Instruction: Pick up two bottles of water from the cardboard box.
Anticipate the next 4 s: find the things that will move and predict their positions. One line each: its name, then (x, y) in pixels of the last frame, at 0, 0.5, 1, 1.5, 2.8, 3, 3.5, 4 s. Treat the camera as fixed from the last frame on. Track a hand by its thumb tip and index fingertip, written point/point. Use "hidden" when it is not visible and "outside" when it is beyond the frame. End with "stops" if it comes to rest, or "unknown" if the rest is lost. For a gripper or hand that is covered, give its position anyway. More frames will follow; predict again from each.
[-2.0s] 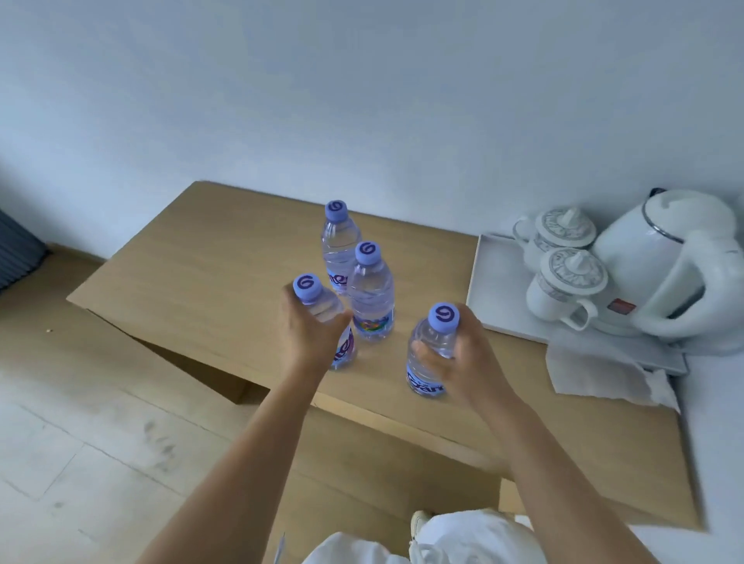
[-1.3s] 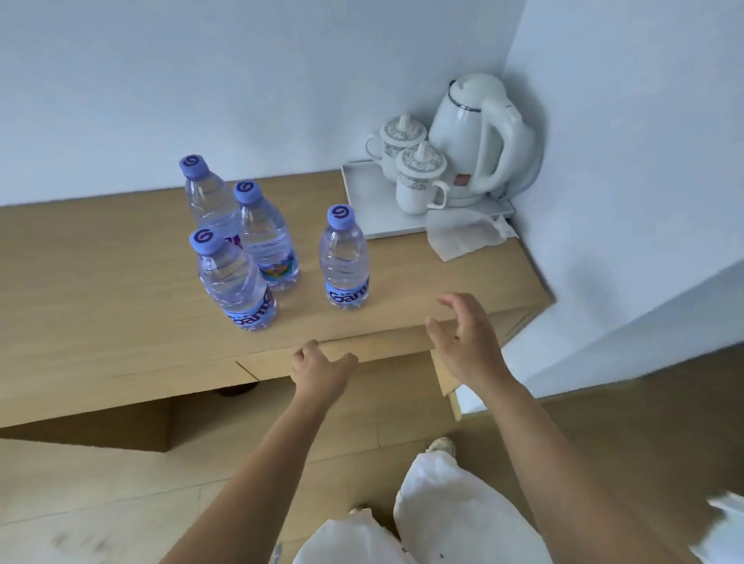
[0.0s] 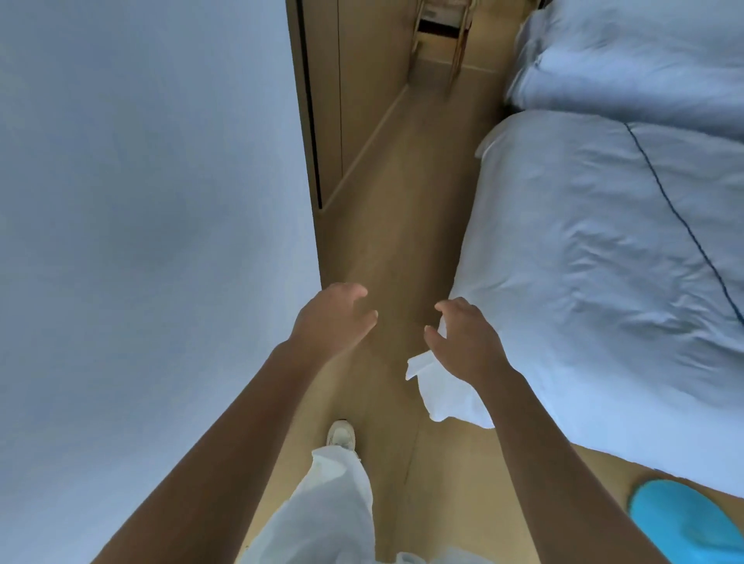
left hand: (372, 305)/(364, 285) (381, 177)/(378, 170) (420, 105)/(417, 106) (444, 70)/(440, 72) outside outside outside outside
right hand: (429, 320)/(436, 302) (420, 197)/(431, 190) (450, 130)/(456, 133) (467, 91)/(471, 95) (483, 2)/(486, 4) outside/(486, 2) outside outside

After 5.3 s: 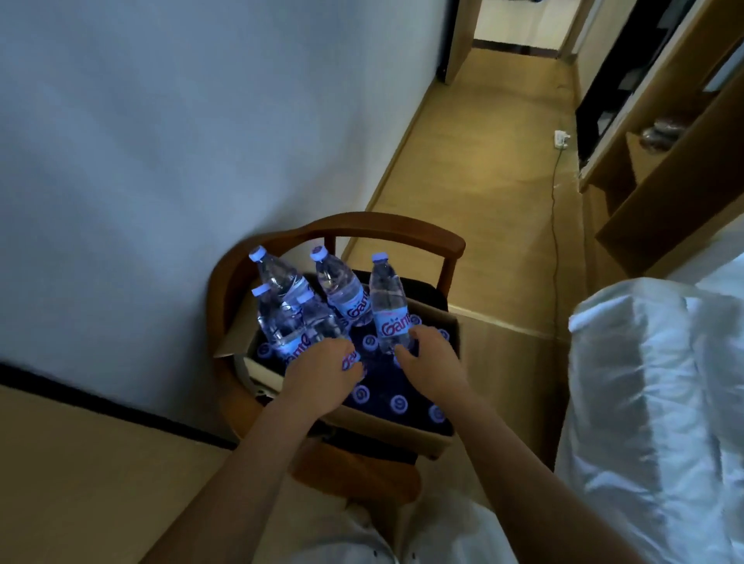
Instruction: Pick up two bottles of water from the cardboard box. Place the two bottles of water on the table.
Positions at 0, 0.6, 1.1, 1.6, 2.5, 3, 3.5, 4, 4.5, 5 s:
clear water bottle with blue cap: (388, 303) (386, 307) (379, 303) (280, 385) (268, 456) outside hidden hidden hidden hidden
clear water bottle with blue cap: (325, 329) (325, 329) (325, 329) (330, 341) (311, 377) outside outside hidden hidden hidden
left hand: (360, 356)/(353, 353) (342, 340)/(332, 337) (390, 328)/(336, 310) (309, 364)/(267, 361) (306, 422)/(247, 438) outside unknown
right hand: (397, 342)/(404, 348) (368, 290)/(389, 275) (362, 300)/(367, 275) (302, 321)/(326, 323) (295, 389)/(294, 352) outside unknown

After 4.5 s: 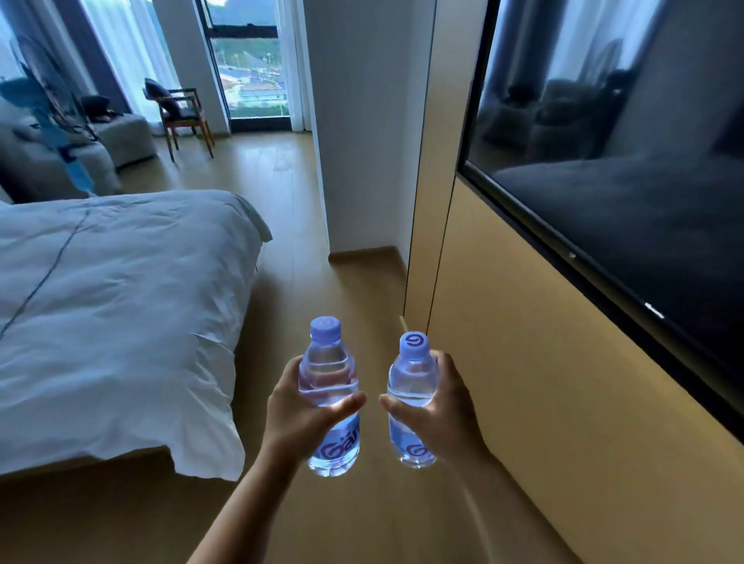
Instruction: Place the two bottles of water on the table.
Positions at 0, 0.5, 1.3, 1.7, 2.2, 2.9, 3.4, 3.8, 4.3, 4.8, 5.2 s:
clear water bottle with blue cap: (329, 397) (287, 275) (275, 171) (272, 148) (254, 117) (256, 96) (252, 89) (256, 84) (281, 78) (308, 77) (316, 74)
clear water bottle with blue cap: (414, 399) (342, 279) (308, 175) (303, 151) (279, 127) (275, 105) (269, 97) (269, 85) (291, 77) (318, 76) (327, 73)
left hand: (364, 401)/(332, 363) (312, 277)/(291, 264) (289, 170)/(276, 169) (283, 145)/(271, 145) (262, 115)/(254, 116) (263, 94)/(255, 97) (259, 90)/(253, 89) (262, 87)/(258, 85) (287, 84)/(284, 79) (313, 82)/(313, 79) (318, 76)/(323, 81)
right hand: (381, 400)/(411, 366) (323, 283)/(343, 262) (296, 179)/(308, 167) (292, 155)/(302, 145) (271, 131)/(280, 124) (268, 109)/(275, 104) (264, 101)/(272, 97) (267, 92)/(274, 87) (291, 84)/(297, 80) (322, 84)/(328, 82) (333, 82)/(338, 80)

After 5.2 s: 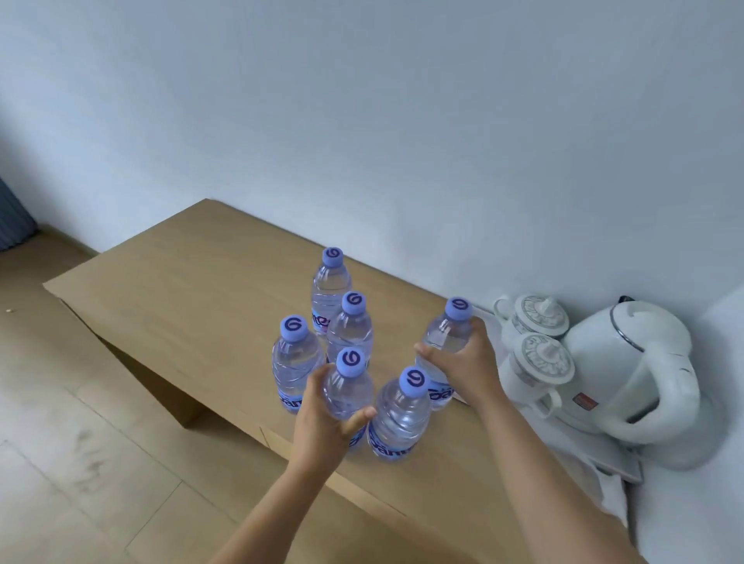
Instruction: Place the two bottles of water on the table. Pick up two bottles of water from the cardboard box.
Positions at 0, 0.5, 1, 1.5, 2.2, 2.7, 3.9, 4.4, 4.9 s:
clear water bottle with blue cap: (443, 352) (406, 346) (425, 346) hidden hidden hidden hidden hidden hidden
left hand: (381, 405)/(339, 363) (377, 374)/(352, 338) (560, 401)/(557, 372) outside unknown
right hand: (415, 343)/(445, 324) (385, 350)/(409, 324) (531, 419)/(540, 409) outside unknown

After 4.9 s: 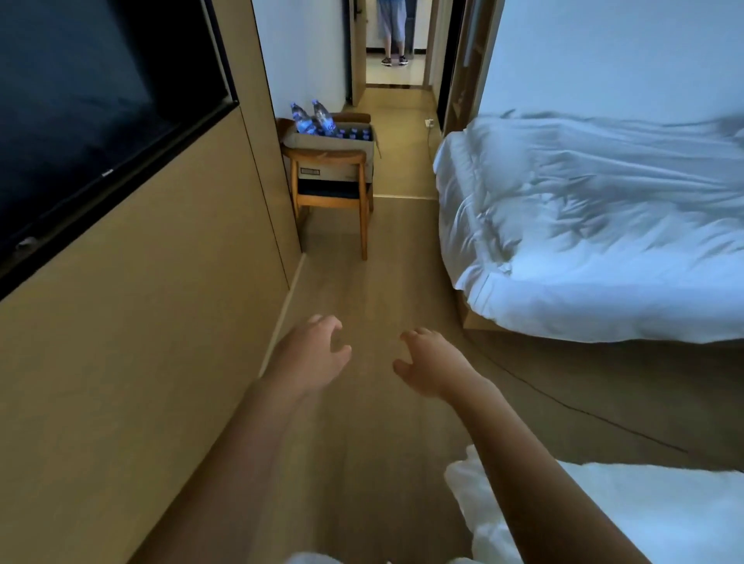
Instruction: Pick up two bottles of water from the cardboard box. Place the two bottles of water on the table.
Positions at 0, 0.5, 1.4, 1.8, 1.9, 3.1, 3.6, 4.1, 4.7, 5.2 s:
clear water bottle with blue cap: (324, 119) (324, 119) (324, 119) (324, 119) (324, 119) (324, 114) (340, 88) (339, 96) (316, 91) (322, 106)
clear water bottle with blue cap: (305, 124) (305, 124) (305, 124) (305, 124) (305, 124) (305, 124) (308, 137) (310, 117) (298, 97) (336, 113)
left hand: (349, 338)/(340, 319) (326, 215)/(321, 207) (329, 121)/(325, 121) (325, 112)/(320, 112) (322, 109)/(319, 109) (317, 120)/(310, 124) (312, 127)/(293, 132) (312, 111)/(301, 109) (297, 85)/(287, 86) (327, 89)/(321, 100)
right hand: (392, 357)/(398, 334) (355, 230)/(360, 222) (347, 129)/(349, 129) (341, 118)/(339, 119) (337, 114)/(337, 117) (320, 118)/(322, 119) (335, 94)/(334, 89) (335, 99)/(334, 98) (315, 93)/(305, 93) (333, 104)/(312, 104)

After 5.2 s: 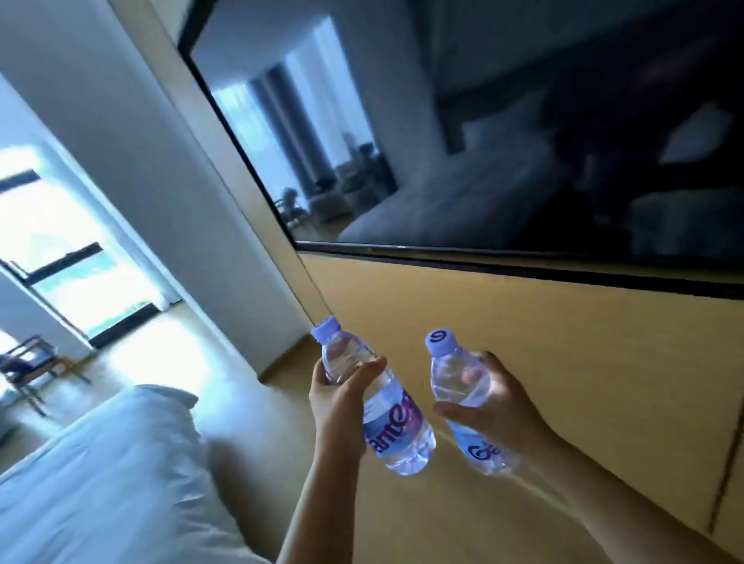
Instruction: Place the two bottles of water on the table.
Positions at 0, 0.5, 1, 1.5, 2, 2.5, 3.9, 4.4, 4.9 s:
clear water bottle with blue cap: (470, 402) (314, 340) (264, 313) (200, 306) (177, 294) (154, 284) (121, 275) (118, 271) (130, 267)
clear water bottle with blue cap: (375, 397) (273, 373) (233, 339) (179, 329) (165, 313) (139, 303) (114, 288) (109, 281) (121, 275)
left hand: (383, 365)/(364, 355) (274, 341)/(259, 343) (233, 318)/(218, 316) (182, 311)/(169, 310) (165, 299)/(153, 299) (139, 291)/(129, 292) (116, 280)/(109, 280) (111, 273)/(106, 273) (123, 268)/(119, 268)
right hand: (434, 412)/(455, 373) (293, 344)/(302, 325) (249, 317)/(253, 307) (185, 306)/(193, 301) (166, 295)/(172, 290) (144, 285)/(148, 280) (114, 275)/(119, 272) (112, 272)/(119, 270) (126, 268)/(131, 265)

